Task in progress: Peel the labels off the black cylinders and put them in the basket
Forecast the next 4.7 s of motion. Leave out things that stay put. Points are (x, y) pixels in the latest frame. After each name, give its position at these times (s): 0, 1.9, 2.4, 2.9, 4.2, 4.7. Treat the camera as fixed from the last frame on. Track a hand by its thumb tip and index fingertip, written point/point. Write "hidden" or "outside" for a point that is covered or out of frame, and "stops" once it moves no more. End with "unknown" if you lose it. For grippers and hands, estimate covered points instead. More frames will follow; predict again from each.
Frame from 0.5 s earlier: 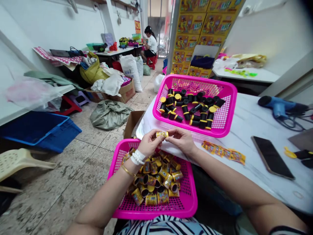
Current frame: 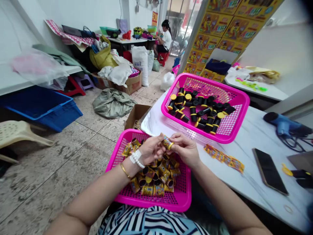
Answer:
yellow printed label sleeve: hidden (209, 143) (211, 143) (207, 146) (168, 153) (172, 150)
right hand: (171, 147)/(171, 142) (209, 143)/(209, 144) (209, 142)/(211, 143) (211, 149)/(209, 147) (171, 152)/(169, 151) (177, 146)/(173, 156)

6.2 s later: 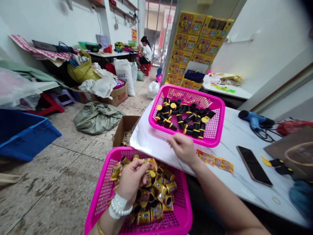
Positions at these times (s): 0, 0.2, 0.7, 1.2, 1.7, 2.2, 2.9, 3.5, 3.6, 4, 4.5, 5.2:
yellow printed label sleeve: (150, 164) (153, 158) (154, 150) (161, 133) (165, 134) (163, 136) (162, 138) (164, 137) (163, 140) (162, 140) (161, 143) (162, 145)
black cylinder with yellow cap: (173, 127) (173, 126) (171, 141) (169, 132) (172, 135) (169, 136) (163, 139) (164, 138) (163, 141) (162, 140) (162, 144) (164, 146)
left hand: (151, 162)/(149, 168) (153, 157)/(152, 158) (154, 148)/(153, 149) (158, 131)/(159, 132) (166, 132)/(164, 133) (168, 136)/(165, 137) (165, 138)/(163, 136) (168, 143)/(165, 132) (165, 140)/(164, 137) (166, 141)/(165, 136) (166, 143)/(164, 140) (164, 143)/(162, 146)
right hand: (167, 139)/(167, 143) (172, 126)/(172, 123) (173, 142)/(170, 134) (170, 137)/(171, 128) (171, 139)/(174, 132) (170, 141)/(172, 132) (168, 142)/(168, 137) (169, 141)/(169, 136) (167, 144)/(167, 139) (167, 142)/(166, 138) (167, 140)/(164, 140) (169, 147)/(167, 142)

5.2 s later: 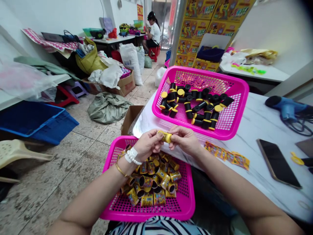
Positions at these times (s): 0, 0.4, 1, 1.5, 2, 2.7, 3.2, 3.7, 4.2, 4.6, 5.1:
yellow printed label sleeve: (164, 136) (162, 144) (151, 176) hidden hidden hidden hidden hidden hidden hidden hidden
black cylinder with yellow cap: (166, 137) (164, 145) (154, 179) hidden hidden hidden hidden hidden hidden hidden hidden
yellow printed label sleeve: hidden hidden (214, 149) (211, 146) (166, 140) (165, 152) (164, 154) (159, 153) (146, 146) (140, 142) (143, 140)
black cylinder with yellow cap: (173, 112) (173, 112) (173, 112) (173, 112) (173, 112) (173, 112) (173, 112) (173, 112) (173, 111) (174, 109) (157, 135)
left hand: (165, 134)/(164, 137) (162, 143)/(163, 149) (153, 170)/(153, 175) (141, 156)/(134, 143) (170, 139)/(168, 142) (163, 153)/(165, 155) (160, 154)/(162, 153) (158, 155)/(159, 157) (150, 148)/(147, 155) (141, 145)/(138, 151) (143, 142)/(139, 143)
right hand: (171, 139)/(170, 134) (170, 145)/(168, 141) (174, 171)/(170, 164) (211, 147)/(208, 148) (170, 147)/(169, 140) (171, 145)/(168, 155) (168, 152)/(167, 161) (163, 154)/(163, 159) (170, 114)/(174, 118) (171, 112)/(174, 106) (159, 138)/(158, 130)

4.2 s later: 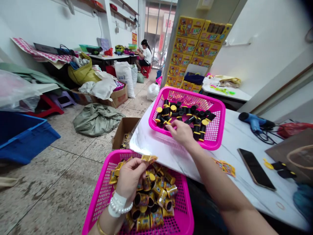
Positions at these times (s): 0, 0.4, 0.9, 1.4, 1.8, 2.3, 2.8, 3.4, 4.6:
yellow printed label sleeve: (149, 159) (142, 155) (145, 153) (153, 154) (148, 152) (148, 155) (150, 154) (151, 155) (158, 149)
black cylinder with yellow cap: (168, 125) (169, 122) (156, 147) (154, 149) (154, 151) (153, 154) (154, 156) (153, 157) (154, 151)
left hand: (150, 161)/(147, 168) (141, 158)/(138, 164) (143, 155)/(138, 157) (150, 155)/(147, 158) (145, 153)/(143, 154) (145, 153)/(141, 157) (146, 152)/(144, 156) (148, 157)/(146, 152) (152, 148)/(152, 146)
right hand: (166, 127)/(170, 131) (167, 126)/(169, 120) (158, 150)/(157, 143) (158, 149)/(157, 145) (156, 152)/(156, 148) (155, 157)/(155, 153) (156, 159)/(156, 154) (156, 160)/(153, 152) (157, 156)/(155, 146)

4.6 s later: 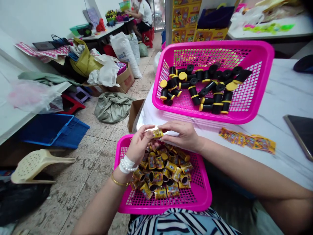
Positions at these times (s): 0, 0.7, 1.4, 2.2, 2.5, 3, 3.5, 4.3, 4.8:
yellow printed label sleeve: (157, 134) (155, 130) (152, 168) hidden hidden hidden hidden hidden hidden
black cylinder with yellow cap: (159, 133) (158, 130) (155, 171) hidden hidden hidden hidden hidden hidden
yellow printed label sleeve: hidden hidden (227, 136) (205, 144) (178, 159) hidden hidden (170, 154) (160, 124)
left hand: (154, 132)/(157, 129) (161, 132)/(160, 128) (154, 160)/(155, 163) (182, 160)/(179, 154) (176, 155)/(174, 157) (155, 144)/(156, 144) (171, 152)/(168, 151) (167, 148)/(167, 149) (146, 132)/(150, 133)
right hand: (162, 139)/(158, 129) (163, 132)/(160, 123) (157, 175)/(154, 169) (208, 146)/(203, 143) (179, 161)/(177, 149) (185, 154)/(182, 154) (171, 164)/(168, 163) (171, 153)/(173, 160) (163, 119)/(164, 128)

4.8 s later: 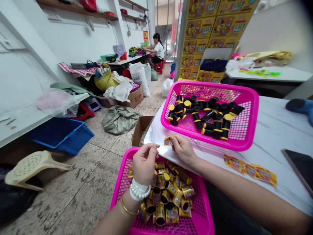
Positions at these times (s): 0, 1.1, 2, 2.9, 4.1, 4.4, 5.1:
yellow printed label sleeve: (168, 140) (167, 146) (156, 161) (157, 125) (157, 126) (157, 126) (153, 137)
black cylinder with yellow cap: (171, 116) (171, 116) (173, 115) (166, 121) (165, 124) (167, 123) (157, 137)
left hand: (157, 146)/(159, 147) (163, 147)/(163, 147) (157, 158)/(156, 160) (154, 126)/(154, 126) (154, 126)/(155, 126) (153, 129)/(154, 129) (156, 136)/(159, 136)
right hand: (171, 136)/(170, 145) (167, 148)/(169, 153) (173, 117)/(173, 112) (166, 123)/(164, 118) (166, 126)/(163, 121) (165, 127)/(164, 121) (158, 141)/(155, 134)

